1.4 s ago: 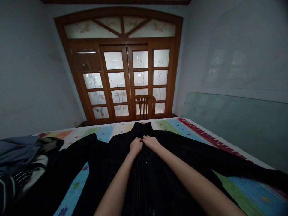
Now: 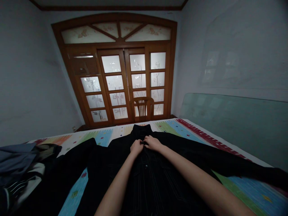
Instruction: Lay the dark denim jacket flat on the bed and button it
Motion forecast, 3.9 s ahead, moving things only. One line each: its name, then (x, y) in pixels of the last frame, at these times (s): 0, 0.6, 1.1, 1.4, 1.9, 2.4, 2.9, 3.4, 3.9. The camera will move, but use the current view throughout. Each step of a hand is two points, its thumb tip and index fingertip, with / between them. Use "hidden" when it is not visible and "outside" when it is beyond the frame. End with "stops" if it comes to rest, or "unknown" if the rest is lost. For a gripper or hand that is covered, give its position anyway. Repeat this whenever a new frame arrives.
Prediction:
left hand: (142, 145)/(143, 143) (146, 145)/(144, 143) (146, 143)/(144, 144) (146, 144)/(144, 146) (145, 141)/(144, 143) (145, 140)/(144, 142) (141, 141)/(140, 140) (141, 145)/(141, 146) (143, 165)/(145, 166)
right hand: (145, 146)/(143, 143) (147, 146)/(143, 140) (147, 144)/(144, 142) (146, 146)/(143, 142) (146, 144)/(145, 142) (145, 143)/(143, 143) (146, 145)/(144, 144) (145, 146)/(144, 145) (147, 153)/(147, 152)

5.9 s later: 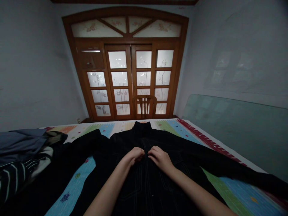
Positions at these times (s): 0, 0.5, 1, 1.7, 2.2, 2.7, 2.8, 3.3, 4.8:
dark denim jacket: (147, 166) (146, 166) (147, 166) (147, 165) (148, 166) (149, 173) (148, 175) (147, 184) (146, 178)
left hand: (144, 156)/(144, 155) (145, 154)/(144, 156) (146, 157)/(144, 158) (145, 156)/(145, 155) (144, 156)/(143, 148) (147, 175)/(145, 178) (145, 181)/(144, 184) (151, 204)/(151, 194) (148, 191)/(151, 197)
right hand: (150, 156)/(148, 156) (149, 155)/(147, 154) (150, 155)/(147, 153) (150, 158)/(148, 154) (150, 160)/(149, 159) (150, 171)/(151, 172) (146, 192)/(150, 187) (165, 199)/(159, 198) (155, 194)/(152, 195)

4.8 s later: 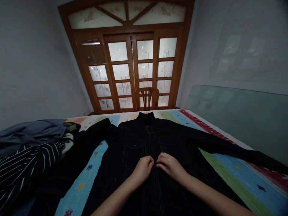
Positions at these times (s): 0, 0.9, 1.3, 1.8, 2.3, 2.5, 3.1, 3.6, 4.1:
dark denim jacket: (150, 154) (151, 155) (151, 155) (152, 155) (153, 154) (153, 154) (153, 155) (153, 160) (155, 165)
left hand: (153, 163)/(155, 167) (153, 165)/(154, 156) (152, 164)/(152, 153) (151, 163)/(152, 153) (150, 161)/(152, 152) (149, 159)/(150, 152) (148, 186)/(152, 181) outside outside
right hand: (158, 165)/(156, 166) (159, 165)/(156, 166) (156, 164)/(155, 166) (159, 163)/(158, 166) (158, 163)/(154, 162) (156, 167)/(153, 168) (158, 172)/(155, 167) (157, 210)/(155, 201) outside

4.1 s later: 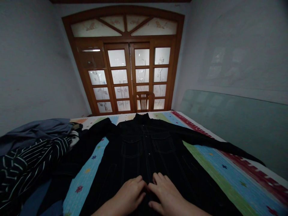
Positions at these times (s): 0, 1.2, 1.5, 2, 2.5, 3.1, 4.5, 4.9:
left hand: (142, 194)/(147, 192) (151, 177)/(154, 184) (151, 183)/(156, 189) (154, 190)/(159, 197) (151, 186)/(153, 181) (153, 196)/(154, 198) (155, 187)/(153, 187) (153, 187)/(153, 188)
right hand: (150, 206)/(148, 193) (159, 177)/(156, 174) (160, 183)/(158, 183) (161, 191)/(155, 193) (161, 195)/(157, 198) (157, 191)/(158, 196) (159, 189)/(161, 188) (159, 192)/(159, 186)

